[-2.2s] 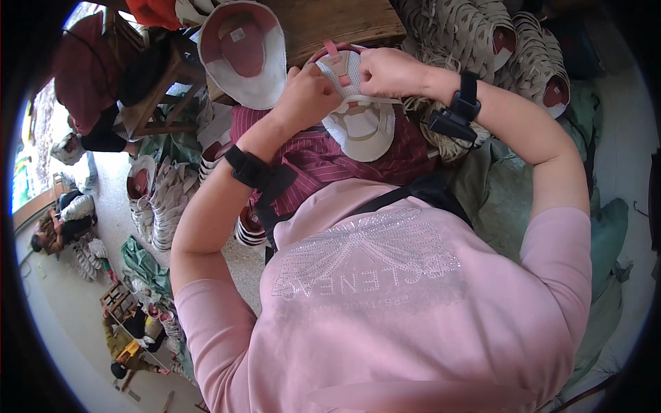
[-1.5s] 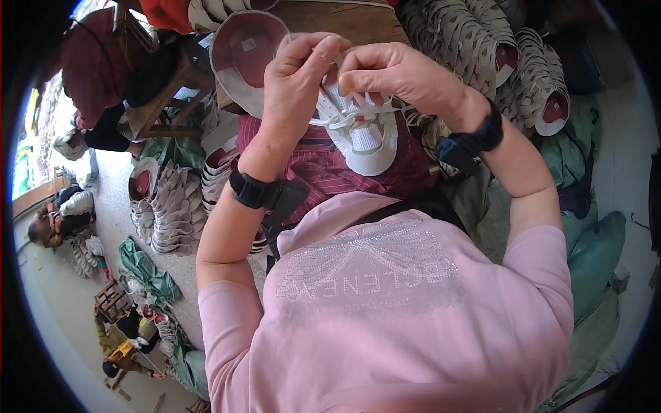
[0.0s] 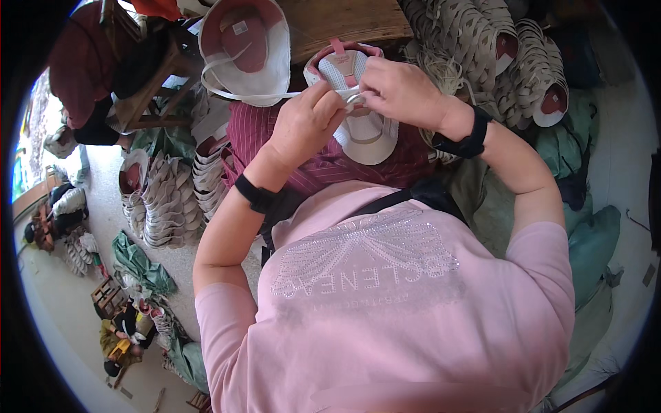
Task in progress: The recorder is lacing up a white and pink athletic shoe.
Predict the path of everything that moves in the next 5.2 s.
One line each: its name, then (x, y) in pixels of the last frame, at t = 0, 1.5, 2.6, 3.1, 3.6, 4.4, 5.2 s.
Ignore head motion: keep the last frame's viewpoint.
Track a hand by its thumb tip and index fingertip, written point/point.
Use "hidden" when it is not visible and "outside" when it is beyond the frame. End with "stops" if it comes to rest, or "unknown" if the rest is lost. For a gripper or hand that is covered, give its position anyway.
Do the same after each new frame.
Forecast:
left hand: (340, 115)/(337, 106) (299, 101)/(296, 100) (242, 119)/(242, 119) (179, 152)/(178, 148) (172, 163)/(178, 160) (325, 102)/(327, 109) (328, 97)/(326, 82)
right hand: (367, 94)/(371, 88) (382, 66)/(400, 88) (393, 82)/(393, 86) (443, 81)/(442, 79) (498, 89)/(494, 87) (371, 79)/(377, 78) (390, 82)/(382, 72)

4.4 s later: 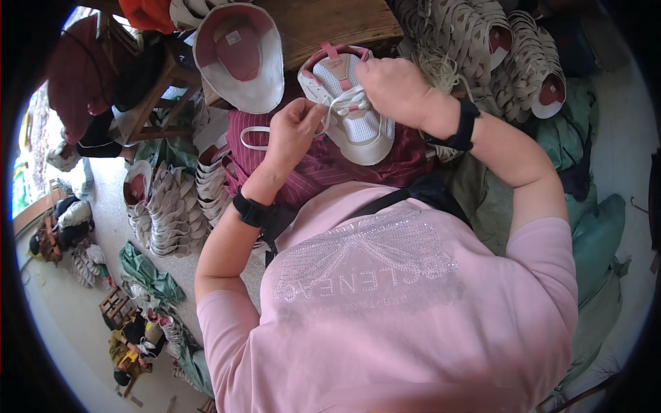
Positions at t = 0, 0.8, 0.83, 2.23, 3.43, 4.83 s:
left hand: (321, 106)/(323, 113) (323, 101)/(320, 86) (321, 100)/(319, 86) (347, 121)/(350, 113) (288, 97)/(302, 88) (300, 98)/(305, 90)
right hand: (364, 81)/(370, 80) (384, 83)/(375, 73) (382, 83)/(375, 74) (309, 37)/(310, 43) (356, 85)/(358, 82) (319, 71)/(319, 71)

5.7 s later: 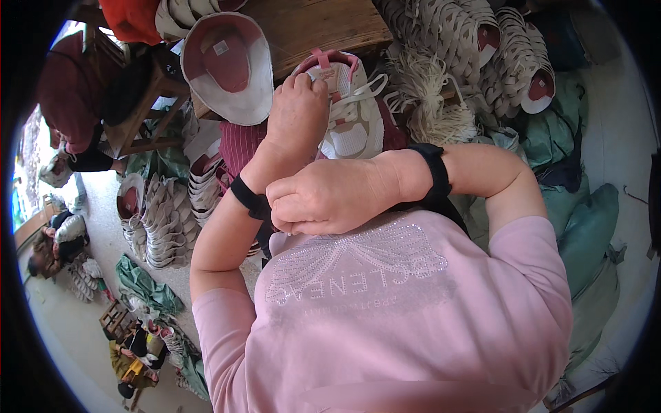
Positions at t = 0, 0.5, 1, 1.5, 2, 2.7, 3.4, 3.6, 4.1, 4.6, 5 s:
white and pink shoe upper: (347, 106) (350, 130) (348, 118) (346, 113) (341, 114) stops
white shoelace: (351, 100) (338, 133) (342, 114) (344, 102) (339, 103) stops
left hand: (322, 98)/(317, 93) (328, 102)/(326, 94) (329, 101)/(327, 97) (331, 115)/(314, 119) (200, 116)/(210, 130) (305, 115)/(298, 102) (321, 119)/(321, 113) (313, 113)/(313, 107) (307, 113)/(301, 102) (276, 100)/(274, 97) (291, 118)/(288, 110)
right hand: (296, 231)/(295, 227) (330, 111)/(333, 105) (346, 90)/(350, 87) (394, 28)/(385, 34) (478, 29)/(485, 36) (368, 87)/(360, 78) (372, 97)/(367, 92) (364, 87)/(364, 78) (370, 77)/(362, 70) (374, 73)/(377, 71) (372, 89)/(373, 87)

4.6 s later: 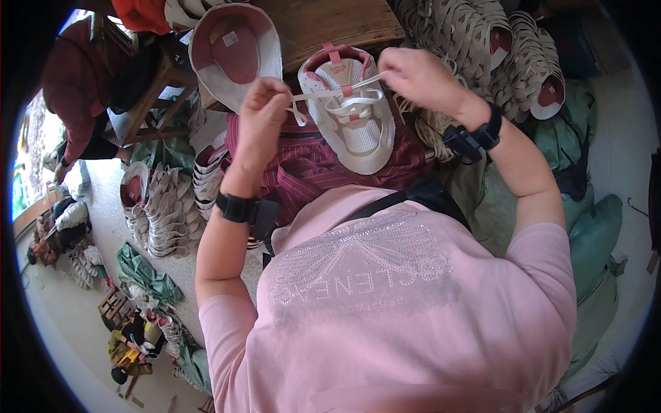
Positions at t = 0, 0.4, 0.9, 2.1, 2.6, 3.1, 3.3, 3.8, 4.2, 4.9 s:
left hand: (285, 93)/(283, 90) (300, 112)/(297, 103) (320, 120)/(307, 122) (148, 154)/(151, 148) (222, 115)/(222, 101) (312, 96)/(321, 108) (314, 104)/(320, 118) (324, 99)/(312, 107) (315, 96)/(319, 77) (325, 92)/(321, 89)
right hand: (386, 70)/(388, 68) (383, 86)/(384, 84) (365, 85)/(365, 76) (454, 74)/(447, 74) (456, 83)/(452, 82) (376, 81)/(376, 78) (378, 80)/(379, 73) (366, 89)/(360, 75) (375, 75)/(365, 67) (371, 82)/(376, 76)

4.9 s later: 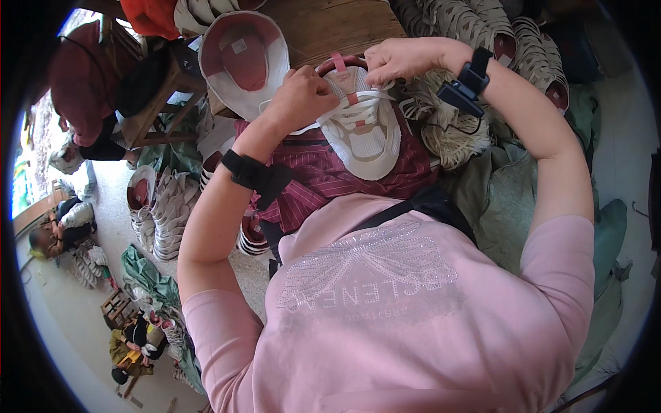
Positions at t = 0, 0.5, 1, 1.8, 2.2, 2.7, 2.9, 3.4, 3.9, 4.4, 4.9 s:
left hand: (330, 101)/(327, 99) (355, 80)/(355, 72) (303, 52)/(317, 52) (358, 77)/(368, 72) (201, 97)/(220, 88) (291, 89)/(301, 89) (305, 99)/(307, 105) (312, 105)/(307, 109) (328, 96)/(319, 101) (321, 95)/(320, 87) (360, 69)/(359, 66)
right hand: (375, 91)/(380, 85) (352, 81)/(355, 85) (339, 32)/(332, 47) (336, 32)/(324, 39) (459, 18)/(452, 7) (384, 86)/(386, 86) (384, 84)/(388, 82) (370, 91)/(369, 84) (367, 84)/(365, 73) (374, 84)/(368, 76) (376, 83)/(368, 70)

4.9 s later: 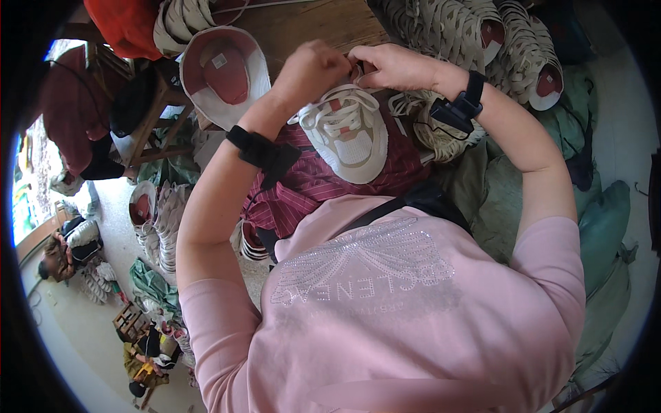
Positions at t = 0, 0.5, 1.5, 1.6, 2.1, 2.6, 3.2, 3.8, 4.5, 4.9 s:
white and pink shoe upper: (225, 76) (225, 76) (225, 76) (225, 76) (208, 88) (316, 107) (338, 130) (334, 125) (343, 122) (343, 120)
left hand: (344, 69)/(343, 67) (287, 57)/(286, 56) (273, 95)/(269, 85) (241, 100)/(226, 90) (206, 116)/(200, 108) (368, 148)/(375, 133) (310, 81)/(301, 62) (305, 91)/(299, 75) (298, 90)/(289, 78) (293, 103)/(281, 85)
right hand: (361, 83)/(353, 70) (362, 88)/(352, 75) (295, 57)/(299, 59) (319, 39)/(320, 43) (354, 61)/(351, 60) (328, 34)/(328, 28) (326, 57)/(322, 48) (426, 89)/(424, 95) (431, 113)/(436, 114) (433, 106)/(438, 107)

